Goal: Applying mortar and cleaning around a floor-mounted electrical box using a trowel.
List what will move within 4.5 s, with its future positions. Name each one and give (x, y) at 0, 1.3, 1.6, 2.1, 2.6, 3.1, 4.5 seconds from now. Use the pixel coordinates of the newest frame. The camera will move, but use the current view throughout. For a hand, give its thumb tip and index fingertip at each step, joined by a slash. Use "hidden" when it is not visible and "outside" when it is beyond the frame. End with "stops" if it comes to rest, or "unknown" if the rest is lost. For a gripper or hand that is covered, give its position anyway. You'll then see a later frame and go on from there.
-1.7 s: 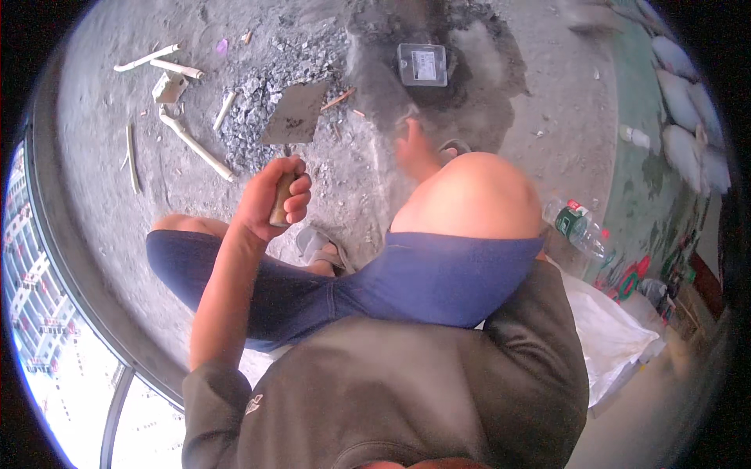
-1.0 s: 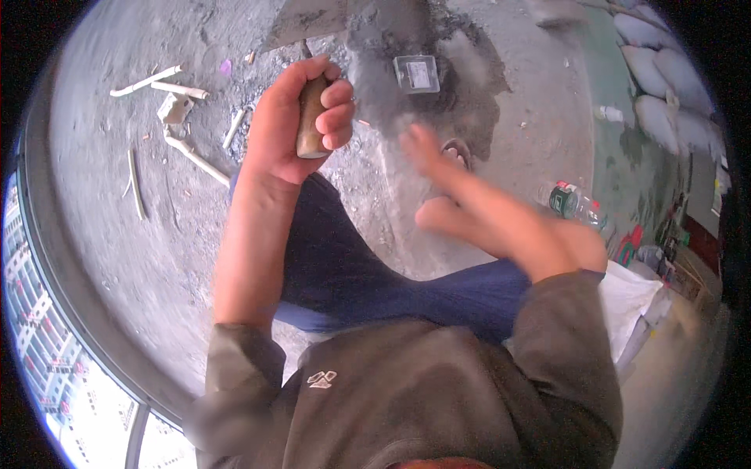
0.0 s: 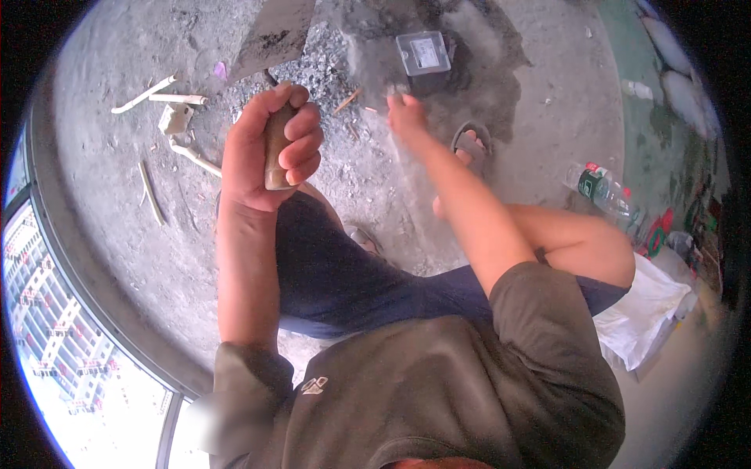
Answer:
wide rectangular trowel with wooden handle: (266, 68) (252, 80) (248, 79) (227, 94) (209, 106) (212, 102) (235, 81)
narrow trowel with wooden handle: (394, 89) (406, 110) (415, 132) (388, 64) (376, 73) (402, 113) (431, 111)
left hand: (279, 87)/(293, 104) (267, 96)/(284, 113) (267, 96)/(281, 110) (246, 108)/(258, 129) (227, 119)/(241, 134) (232, 114)/(243, 131) (252, 96)/(267, 113)
right hand: (388, 97)/(389, 109) (400, 121)/(405, 129) (412, 141)/(419, 145) (383, 67)/(388, 76) (372, 78)/(368, 93) (401, 116)/(403, 131) (431, 110)/(444, 114)

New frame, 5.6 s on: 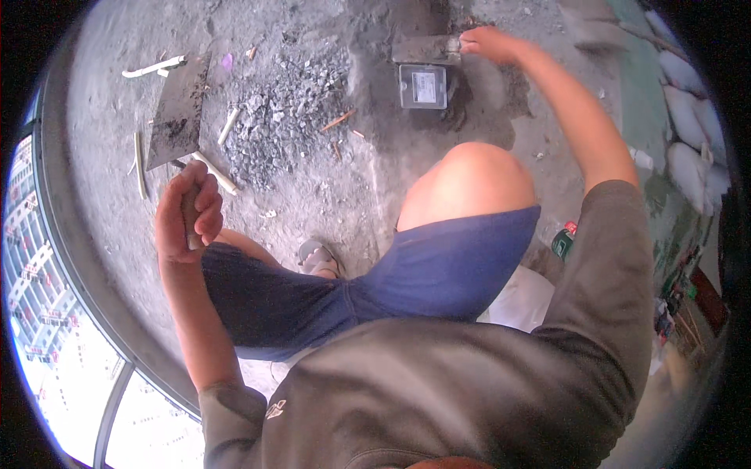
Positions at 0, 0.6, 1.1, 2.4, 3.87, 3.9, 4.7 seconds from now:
wide rectangular trowel with wooden handle: (175, 158) (199, 139) (200, 136) (194, 134) (206, 125) (206, 125) (169, 173)
narrow trowel with wooden handle: (452, 46) (477, 48) (456, 39) (461, 42) (488, 67) (488, 69) (397, 45)
left hand: (187, 168)/(198, 180) (205, 150)/(218, 164) (209, 145)/(221, 159) (204, 143)/(220, 153) (216, 136)/(225, 148) (216, 136)/(226, 148) (179, 181)/(192, 188)
right hand: (464, 50)/(467, 46) (489, 59)/(483, 46) (466, 43)/(465, 38) (476, 46)/(473, 37) (497, 74)/(496, 66) (500, 76)/(497, 67) (409, 31)/(397, 37)

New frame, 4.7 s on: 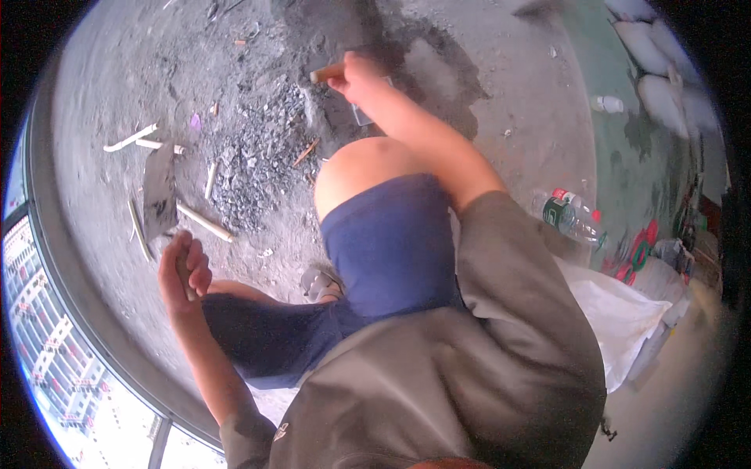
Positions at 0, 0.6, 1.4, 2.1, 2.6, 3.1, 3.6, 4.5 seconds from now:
wide rectangular trowel with wooden handle: (163, 232) (159, 247) (160, 236) (163, 225) (162, 228) (167, 216) (168, 209) (180, 198)
narrow trowel with wooden handle: (341, 67) (328, 76) (425, 72) (436, 60) (430, 57) (441, 72) (463, 84) (453, 91)
left hand: (174, 237)/(186, 241) (170, 252)/(183, 256) (169, 242)/(180, 249) (174, 228)/(183, 237) (175, 233)/(184, 242) (179, 221)/(188, 230) (179, 215)/(188, 222) (190, 208)/(198, 215)
right hand: (349, 51)/(340, 59) (323, 64)/(313, 78) (431, 80)/(438, 73) (437, 67)/(439, 60) (441, 62)/(440, 57) (448, 75)/(449, 72) (469, 95)/(469, 85) (464, 101)/(462, 88)

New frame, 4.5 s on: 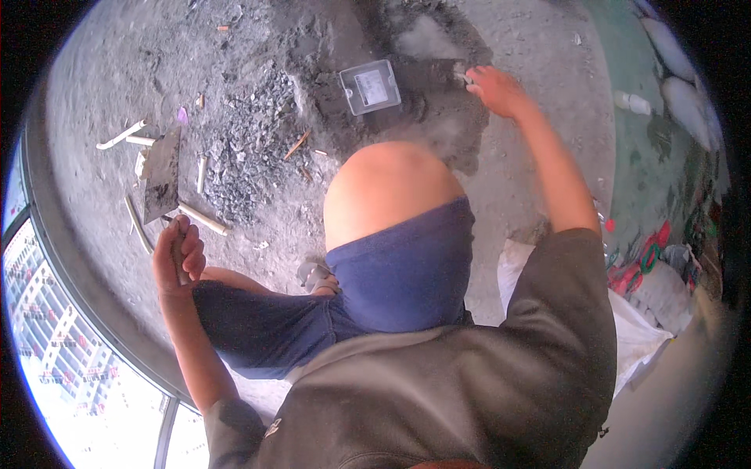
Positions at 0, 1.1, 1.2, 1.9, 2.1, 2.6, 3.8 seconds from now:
narrow trowel with wooden handle: (461, 75) (444, 93) (453, 86) (449, 91) (440, 96) (433, 50) (444, 26)
right hand: (473, 87)/(472, 72) (455, 85)/(446, 100) (462, 86)/(457, 98) (448, 94)/(456, 91) (440, 98)/(450, 95) (439, 59)/(444, 48) (465, 26)/(467, 26)

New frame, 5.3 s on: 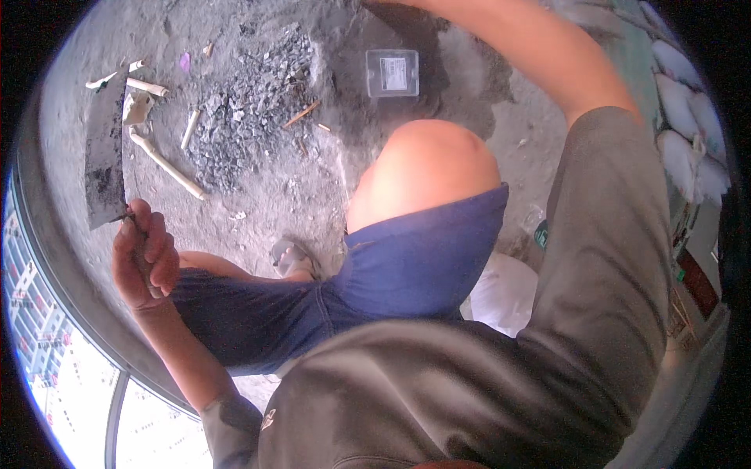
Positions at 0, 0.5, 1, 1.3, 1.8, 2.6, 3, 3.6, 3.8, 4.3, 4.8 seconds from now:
wide rectangular trowel with wooden handle: (115, 217) (117, 209) (135, 172) (136, 167) (133, 169) (139, 156) (143, 152) (149, 147) (155, 135) (151, 153) (144, 165)
narrow trowel with wooden handle: hidden (476, 40) (468, 82) (451, 54) (459, 51) (457, 92) (439, 123) (438, 117) (440, 144) (444, 123) (435, 138)
left hand: (126, 219)/(141, 223) (129, 207)/(144, 214) (147, 176)/(161, 188) (149, 170)/(162, 179) (144, 172)/(158, 182) (151, 162)/(164, 172) (152, 162)/(165, 168) (163, 155)/(177, 165) (171, 145)/(185, 160) (165, 160)/(177, 174) (158, 171)/(173, 182)
right hand: outside (481, 35)/(479, 46) (473, 84)/(474, 87) (457, 59)/(459, 58) (466, 57)/(468, 53) (461, 92)/(459, 100) (439, 126)/(445, 131) (437, 119)/(442, 122) (445, 144)/(449, 148) (439, 124)/(432, 129) (446, 139)/(437, 141)

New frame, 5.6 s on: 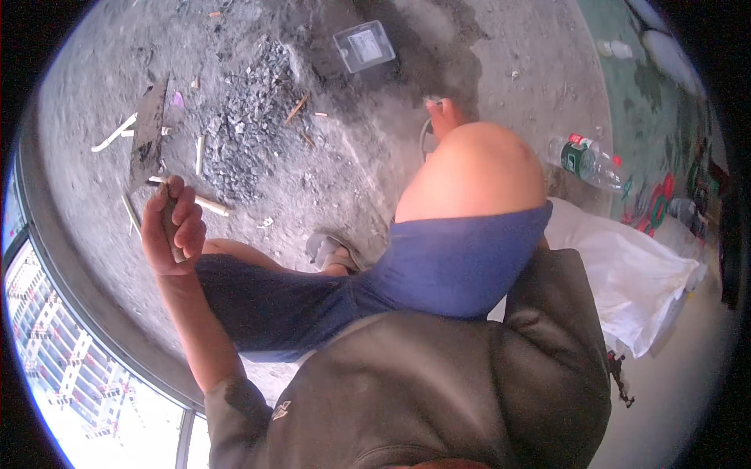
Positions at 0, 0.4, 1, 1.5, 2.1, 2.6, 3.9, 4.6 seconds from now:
wide rectangular trowel with wooden handle: (147, 181) (145, 179) (151, 126) (122, 159) (120, 171) (116, 181) (121, 164) (118, 174)
narrow trowel with wooden handle: (431, 102) (466, 102) (386, 104) (335, 118) (336, 114) (308, 130) (343, 118) (320, 128)
left hand: (162, 188)/(174, 192) (160, 186)/(173, 194) (174, 133)/(188, 148) (145, 156)/(153, 170) (141, 167)/(154, 176) (136, 180)/(147, 187) (139, 165)/(149, 176) (135, 173)/(145, 186)
right hand: (431, 117)/(439, 110) (472, 97)/(468, 106) (387, 80)/(380, 94) (335, 101)/(331, 111) (338, 96)/(334, 101) (306, 113)/(303, 120) (343, 101)/(341, 110) (317, 111)/(318, 122)

